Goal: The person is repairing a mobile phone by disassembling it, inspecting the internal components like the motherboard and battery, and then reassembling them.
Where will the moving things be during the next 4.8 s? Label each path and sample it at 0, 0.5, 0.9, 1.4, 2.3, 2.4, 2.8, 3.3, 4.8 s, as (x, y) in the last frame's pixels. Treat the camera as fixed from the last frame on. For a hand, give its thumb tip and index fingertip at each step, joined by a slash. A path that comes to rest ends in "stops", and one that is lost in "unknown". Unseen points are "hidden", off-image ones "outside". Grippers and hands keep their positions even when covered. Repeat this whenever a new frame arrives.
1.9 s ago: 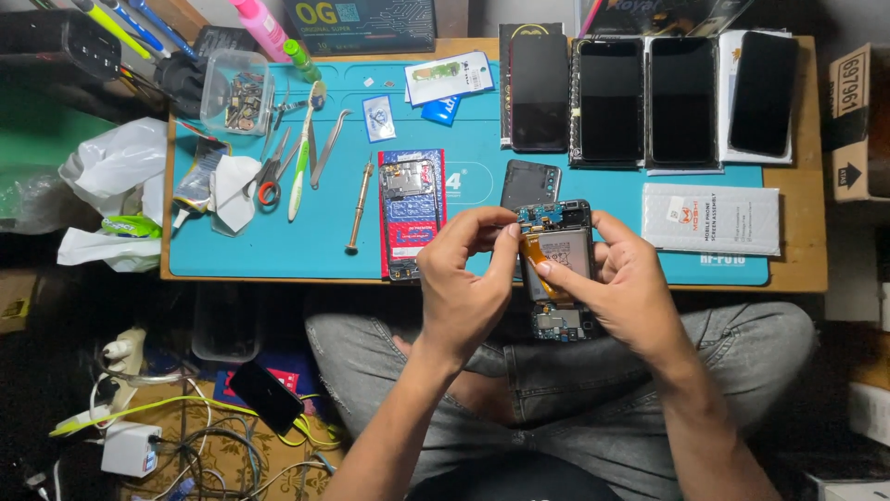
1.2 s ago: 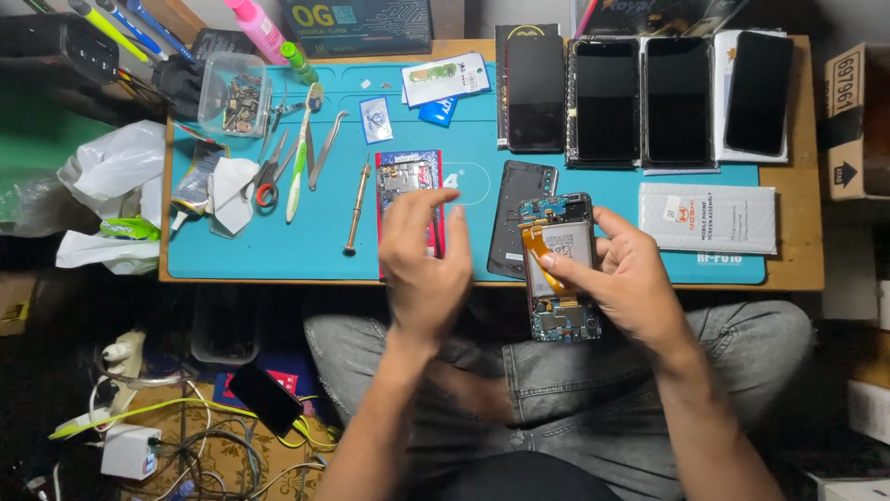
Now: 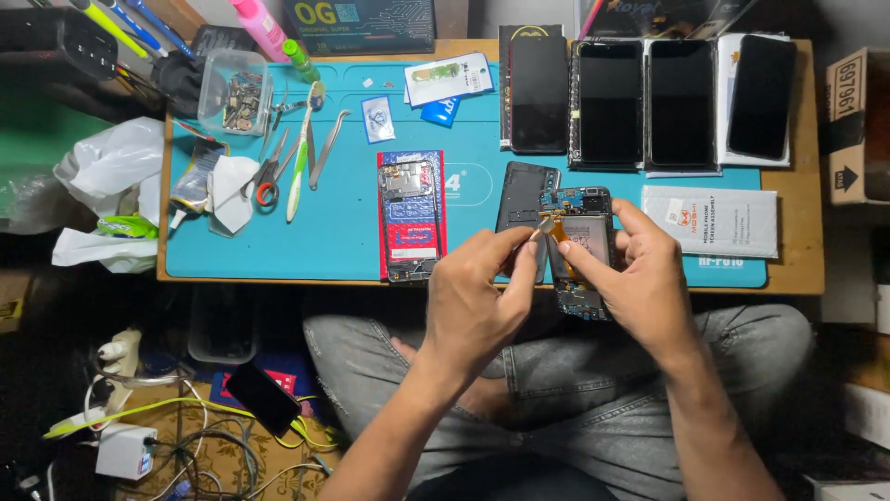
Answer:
opened phone with orange flex cable: (584, 253) (585, 253) (589, 239) (590, 238) (589, 231) stops
copper-colored precision screwdriver: (527, 242) (530, 241) (535, 233) (539, 232) (529, 235) (537, 226) (532, 234) (540, 228) hidden
small blue circuit board: (565, 200) (565, 200) (564, 200) (563, 201) (562, 194) (563, 194) (563, 195) (563, 194) (600, 174)
left hand: (532, 249)/(538, 238) (532, 245)/(539, 234) (535, 243)/(540, 230) (540, 243)/(538, 244) (544, 244)/(536, 223) (536, 232)/(536, 240) (545, 241)/(539, 225) (546, 236)/(542, 230) (516, 205)/(510, 206)
right hand: (561, 248)/(571, 204) (562, 248)/(568, 205) (579, 240)/(579, 203) (582, 239)/(575, 202) (579, 232)/(581, 194) (579, 232)/(579, 194) (581, 231)/(582, 196) (581, 231)/(581, 193) (574, 215)/(597, 185)

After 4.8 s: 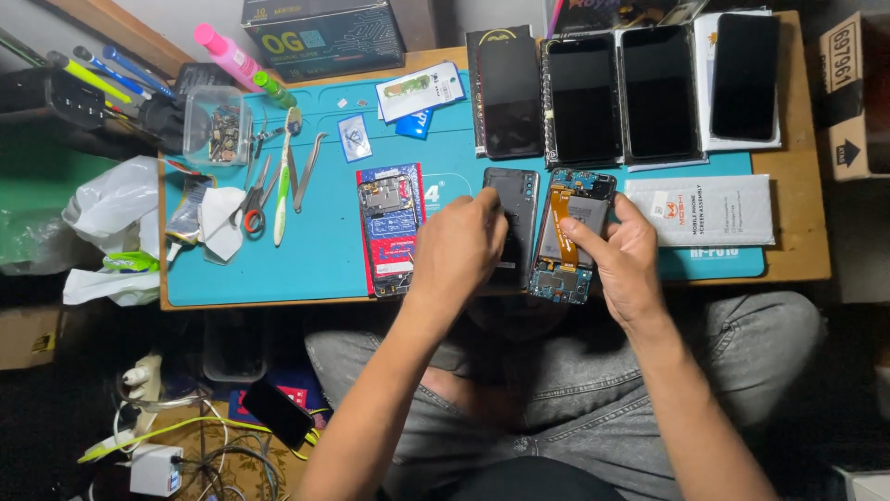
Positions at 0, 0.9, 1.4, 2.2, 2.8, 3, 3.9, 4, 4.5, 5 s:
opened phone with orange flex cable: (573, 237) (566, 239) (560, 246) (562, 244) (562, 243) (560, 243) stops
copper-colored precision screwdriver: hidden (387, 210) (395, 218) (376, 236) stops
small blue circuit board: (574, 180) (566, 184) (551, 194) (554, 193) (557, 192) (556, 193) (552, 197) stops
left hand: (496, 215)/(492, 216) (387, 223)/(391, 197) (395, 229)/(398, 212) (529, 211)/(532, 200) (535, 206)/(533, 197) (536, 205)/(532, 196) (536, 204)/(526, 193) (537, 203)/(528, 194) (534, 202)/(524, 195) (526, 201)/(520, 196)
right hand: (552, 222)/(574, 190) (551, 226)/(568, 194) (539, 237)/(556, 203) (543, 233)/(558, 198) (542, 236)/(559, 206) (541, 237)/(557, 211) (541, 239)/(555, 209) stops

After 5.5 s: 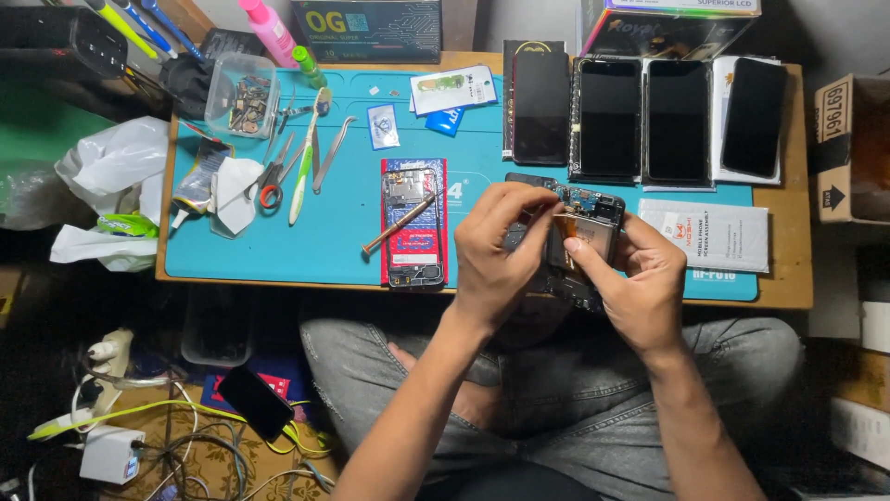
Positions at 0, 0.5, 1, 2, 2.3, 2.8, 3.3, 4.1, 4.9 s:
opened phone with orange flex cable: (584, 248) (582, 254) (580, 257) (576, 259) (575, 260) (581, 265) (580, 265) (601, 238) (601, 238)
small blue circuit board: (581, 200) (572, 205) (576, 202) (570, 203) (571, 202) (577, 205) (577, 201) (613, 173) (619, 174)
left hand: (560, 201)/(561, 196) (550, 207)/(549, 208) (546, 207)/(547, 200) (539, 204)/(543, 207) (536, 205)/(540, 206) (545, 210)/(556, 186) (524, 202)/(547, 190) (546, 281)/(556, 272) (529, 272)/(548, 263)
right hand: (567, 239)/(579, 212) (566, 248)/(577, 214) (562, 245)/(574, 213) (556, 250)/(569, 218) (553, 248)/(569, 217) (561, 252)/(579, 220) (559, 245)/(572, 214) (586, 218)/(607, 189) (591, 220)/(616, 186)

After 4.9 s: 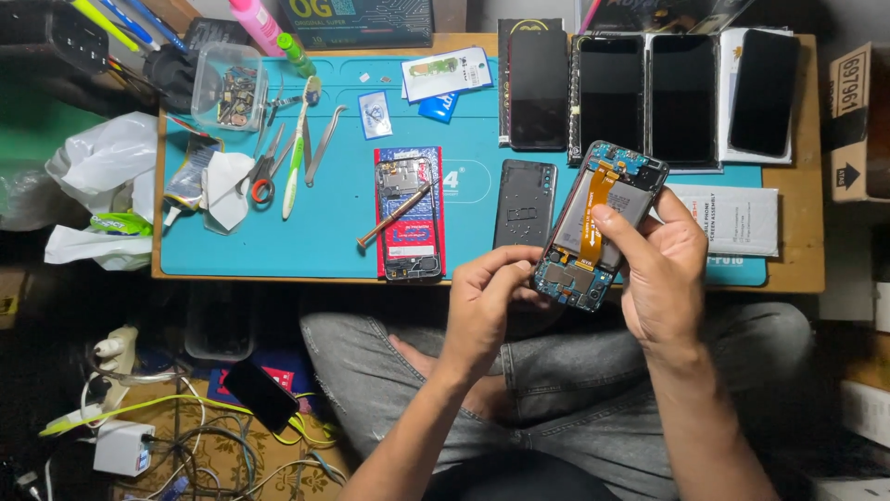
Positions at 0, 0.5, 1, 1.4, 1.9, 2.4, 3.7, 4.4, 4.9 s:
opened phone with orange flex cable: (601, 227) (602, 227) (580, 249) (563, 254) (601, 197) (590, 175) (590, 174) (587, 181) (585, 183)
small blue circuit board: (620, 159) (623, 157) (575, 191) (506, 210) (564, 257) (572, 240) (570, 242) (572, 248) (570, 249)
left hand: (527, 262)/(546, 254) (520, 260)/(548, 254) (538, 229)/(529, 192) (511, 220)/(505, 207) (528, 250)/(553, 249) (539, 251)/(532, 236) (545, 241)/(551, 234) (549, 241)/(549, 245) (550, 241)/(549, 248)
right hand: (591, 208)/(617, 171) (593, 204)/(620, 170) (557, 240)/(572, 206) (638, 202)/(594, 183) (674, 154)/(583, 118) (642, 142)/(570, 111) (648, 142)/(552, 126) (639, 148)/(546, 136) (643, 146)/(547, 152)

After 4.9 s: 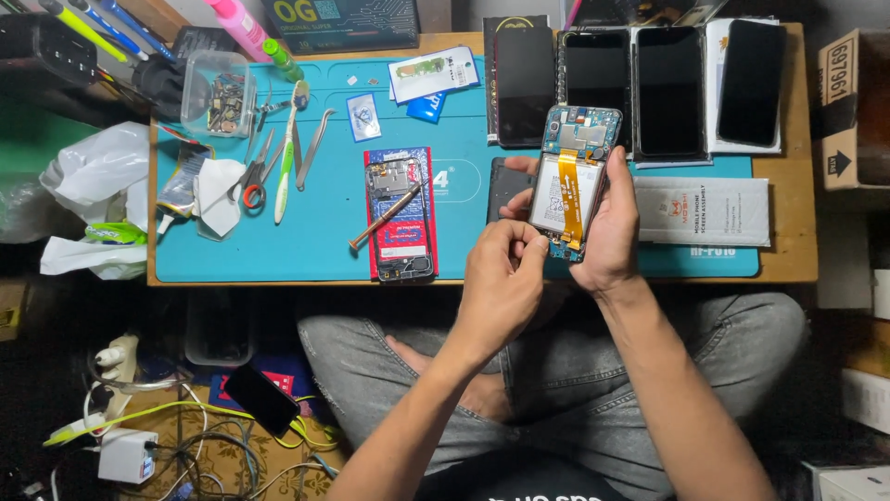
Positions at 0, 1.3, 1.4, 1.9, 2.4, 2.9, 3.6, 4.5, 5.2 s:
opened phone with orange flex cable: (574, 182) (581, 186) (583, 186) (592, 209) (589, 212) (592, 213) (595, 211) (594, 215) (587, 217)
small blue circuit board: (562, 249) (557, 244) (549, 240) (525, 231) (524, 234) stops
left hand: (542, 241)/(541, 249) (534, 248)/(530, 237) (525, 241)/(523, 230) (511, 241)/(500, 222) (511, 245)/(504, 228) (510, 242)/(500, 222) (512, 248)/(504, 231) (503, 237)/(500, 226) (511, 235)/(503, 224)
right hand: (630, 144)/(536, 153) (636, 143)/(562, 138) (637, 142)/(563, 138) (566, 211)/(552, 175) (531, 236)/(540, 202) (536, 237)/(548, 179) (538, 241)/(551, 178) (533, 236)/(549, 191) (536, 234)/(546, 189)

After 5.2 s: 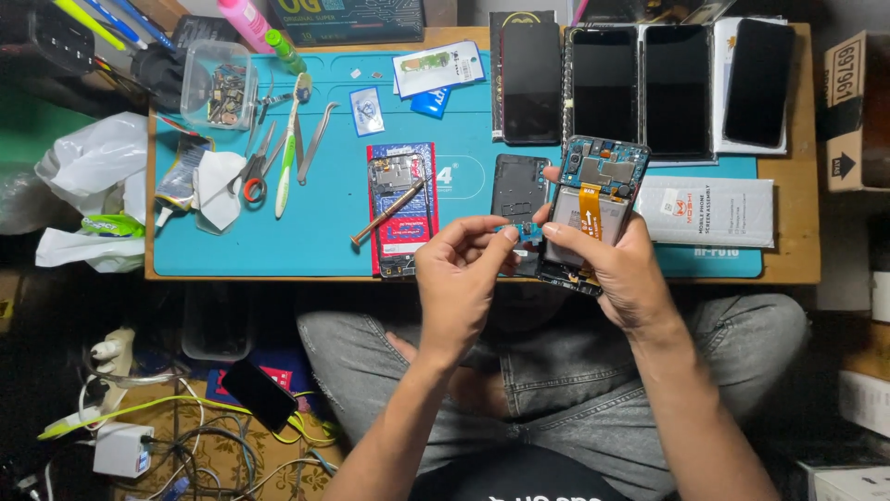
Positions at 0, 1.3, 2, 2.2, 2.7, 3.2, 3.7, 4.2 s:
opened phone with orange flex cable: (592, 214) (571, 254) (595, 190) (603, 184) (604, 181) stops
small blue circuit board: (523, 232) (498, 253) (531, 196) (539, 193) (535, 191) stops
left hand: (515, 232)/(507, 221) (491, 261)/(481, 234) (521, 206)/(509, 176) (532, 205)/(521, 174) (531, 202)/(522, 179) (526, 200)/(514, 171) (527, 198)/(514, 169) (526, 197)/(521, 172)
right hand: (540, 231)/(550, 186) (553, 249)/(547, 193) (552, 212)/(568, 141) (558, 207)/(575, 133) (559, 204)/(576, 128) (558, 201)/(573, 132) (552, 204)/(577, 124) (555, 200)/(580, 124)

